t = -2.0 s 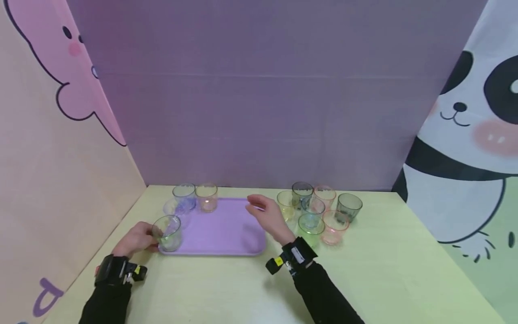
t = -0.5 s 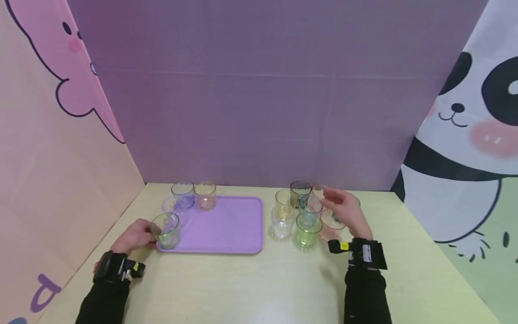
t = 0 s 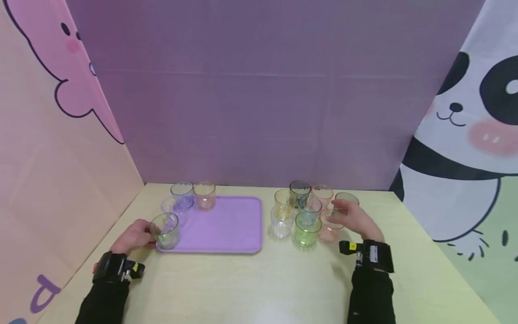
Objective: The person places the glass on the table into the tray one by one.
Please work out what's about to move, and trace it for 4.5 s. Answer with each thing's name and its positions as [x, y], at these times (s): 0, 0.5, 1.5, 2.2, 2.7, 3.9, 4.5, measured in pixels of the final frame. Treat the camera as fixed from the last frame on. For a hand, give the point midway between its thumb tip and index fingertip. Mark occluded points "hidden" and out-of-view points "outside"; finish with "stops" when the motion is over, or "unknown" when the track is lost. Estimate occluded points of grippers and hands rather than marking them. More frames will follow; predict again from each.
pink glass: [330, 226] [330, 226] [338, 216] [338, 205] [331, 203] [304, 197] [261, 205]
right hand: [331, 209] [330, 221] [334, 207] [332, 195] [326, 193] [300, 189] [256, 201]

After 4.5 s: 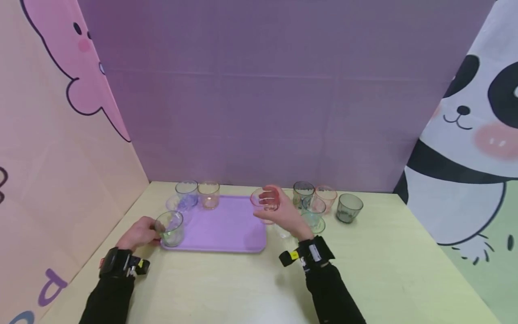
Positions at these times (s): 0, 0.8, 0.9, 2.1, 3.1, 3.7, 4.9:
pink glass: [265, 204] [222, 211] [221, 211] [205, 212] stops
right hand: [260, 201] [221, 205] [219, 206] [205, 208] [204, 208] [206, 209] [230, 208]

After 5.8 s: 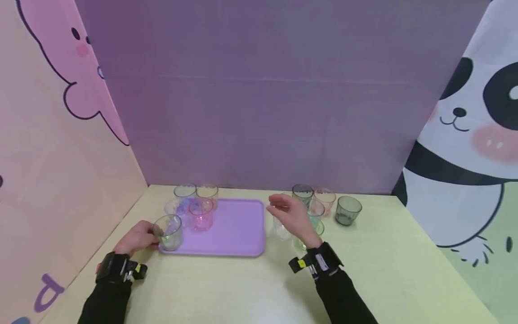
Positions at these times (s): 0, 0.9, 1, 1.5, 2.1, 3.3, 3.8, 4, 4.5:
clear colorless glass: [282, 227] [282, 227] [282, 227] [282, 227] [284, 224] [280, 210] [266, 209] [260, 210] [235, 219]
right hand: [270, 203] [301, 222] [301, 224] [304, 227] [287, 219] [280, 205] [265, 205] [257, 206] [232, 214]

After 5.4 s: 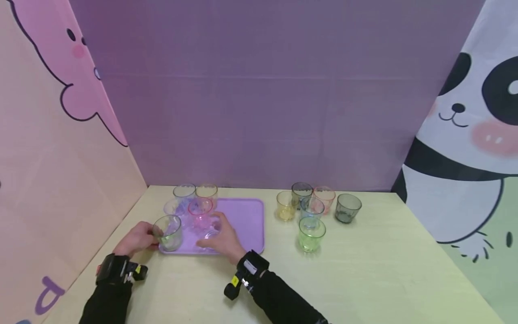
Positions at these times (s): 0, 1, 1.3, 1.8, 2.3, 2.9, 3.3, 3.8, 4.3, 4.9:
clear colorless glass: [208, 231] [197, 234] stops
right hand: [205, 228] [199, 230] [197, 230] [194, 231] [199, 235] [217, 228] [239, 215] [267, 206] [288, 206] [300, 215]

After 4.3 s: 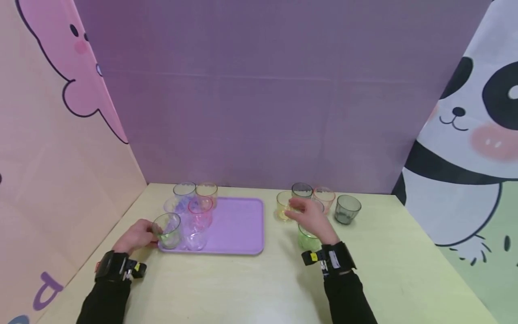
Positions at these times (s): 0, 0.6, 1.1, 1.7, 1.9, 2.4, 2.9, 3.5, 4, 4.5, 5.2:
light green glass: [308, 238] [308, 238] [310, 234] [308, 234] [304, 232] [292, 215] [265, 209] [252, 207] [239, 201] [233, 201] [229, 200]
right hand: [288, 206] [300, 216] [306, 223] [306, 230] [305, 226] [290, 213] [261, 203] [248, 201] [236, 196] [233, 195] [231, 194]

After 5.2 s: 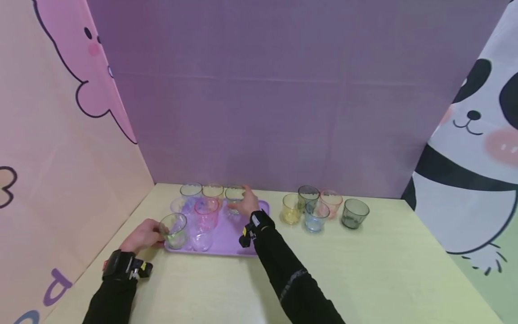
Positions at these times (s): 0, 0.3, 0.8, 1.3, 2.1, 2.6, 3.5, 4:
right hand: [237, 195] [236, 193] [237, 194] [237, 194] [243, 197] [248, 196] [268, 196] [286, 192]

